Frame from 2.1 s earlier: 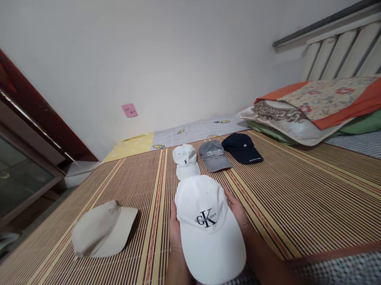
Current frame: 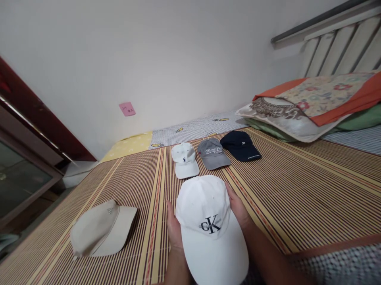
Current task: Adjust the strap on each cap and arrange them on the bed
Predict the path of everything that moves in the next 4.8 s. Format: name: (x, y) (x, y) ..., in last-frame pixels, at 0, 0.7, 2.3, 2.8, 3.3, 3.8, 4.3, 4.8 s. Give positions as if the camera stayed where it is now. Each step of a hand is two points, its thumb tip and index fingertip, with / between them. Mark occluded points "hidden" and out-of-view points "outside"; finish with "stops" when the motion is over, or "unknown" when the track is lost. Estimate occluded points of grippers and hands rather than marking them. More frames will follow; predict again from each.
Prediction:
white CK baseball cap: (210, 226) (209, 226) (210, 231) (215, 237) (216, 237) (214, 239) (215, 241) (215, 245)
right hand: (221, 182)/(206, 181) (223, 182)/(205, 181) (221, 186)/(204, 193) (227, 190)/(216, 201) (220, 193)/(213, 194) (216, 194)/(211, 196) (214, 192)/(211, 191) (214, 192)/(209, 191)

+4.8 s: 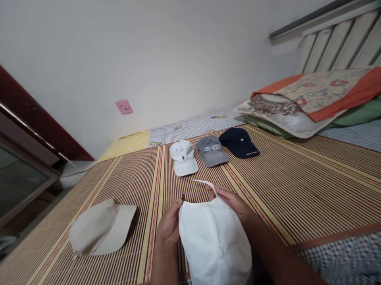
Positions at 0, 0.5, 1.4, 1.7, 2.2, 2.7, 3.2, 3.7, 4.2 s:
white CK baseball cap: (215, 240) (214, 241) (218, 243) (220, 245) (222, 247) (220, 245) (222, 241) (224, 244) (220, 244)
right hand: (213, 188)/(208, 188) (213, 187)/(211, 186) (214, 186)/(210, 186) (211, 190)/(208, 191) (211, 190)/(209, 192) (220, 179)/(217, 180) (224, 172)/(223, 173) (218, 179)/(217, 179) (216, 182)/(215, 181)

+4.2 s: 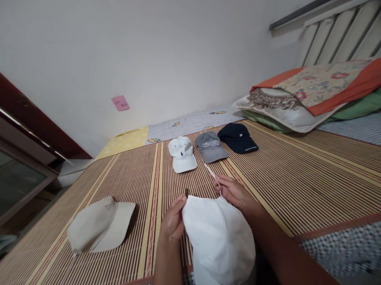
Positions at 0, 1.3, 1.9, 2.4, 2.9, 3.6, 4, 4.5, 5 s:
left hand: (189, 197)/(187, 196) (185, 198)/(185, 195) (189, 200)/(190, 197) (188, 199)/(189, 195) (190, 199)/(191, 196) (193, 199)/(192, 198) (196, 200)/(195, 198) (197, 204)/(197, 203) (197, 203)/(196, 204)
right hand: (215, 178)/(214, 177) (213, 185)/(207, 179) (215, 185)/(210, 179) (217, 182)/(210, 178) (217, 179)/(211, 177) (216, 180)/(210, 176) (213, 182)/(207, 180) (209, 186)/(204, 182) (209, 188)/(205, 188)

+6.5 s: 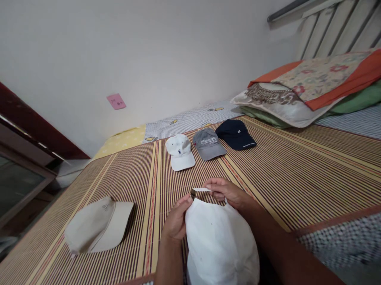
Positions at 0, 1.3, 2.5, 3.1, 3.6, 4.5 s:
left hand: (193, 198)/(194, 194) (193, 198)/(194, 197) (195, 198)/(196, 201) (195, 197)/(196, 200) (197, 198)/(201, 200) (197, 198)/(200, 200)

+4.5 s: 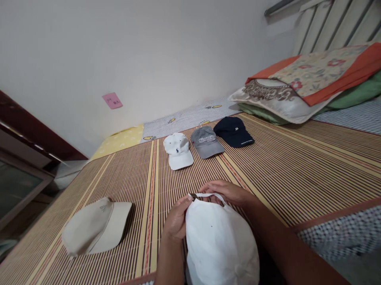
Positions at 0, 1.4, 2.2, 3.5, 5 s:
white CK baseball cap: (221, 241) (222, 241) (215, 238) stops
left hand: (194, 197)/(197, 199) (197, 202)/(193, 199) (183, 196)/(183, 194) (183, 197)/(183, 193) (185, 197)/(185, 190)
right hand: (205, 184)/(200, 194) (205, 194)/(201, 195) (210, 190)/(203, 189) (214, 185)/(207, 182) (212, 181)/(202, 181)

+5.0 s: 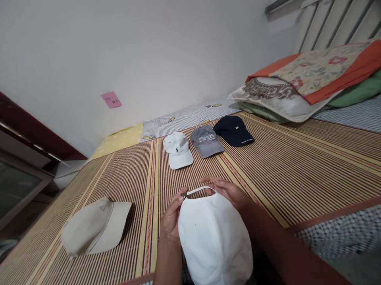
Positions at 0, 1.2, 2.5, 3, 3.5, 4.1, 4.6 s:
white CK baseball cap: (215, 237) (217, 239) (213, 230) stops
left hand: (185, 197)/(185, 190) (184, 197)/(188, 185) (182, 195)/(184, 189) (176, 191)/(177, 190) (182, 196)/(180, 193) (180, 196)/(179, 190) (181, 197)/(182, 190)

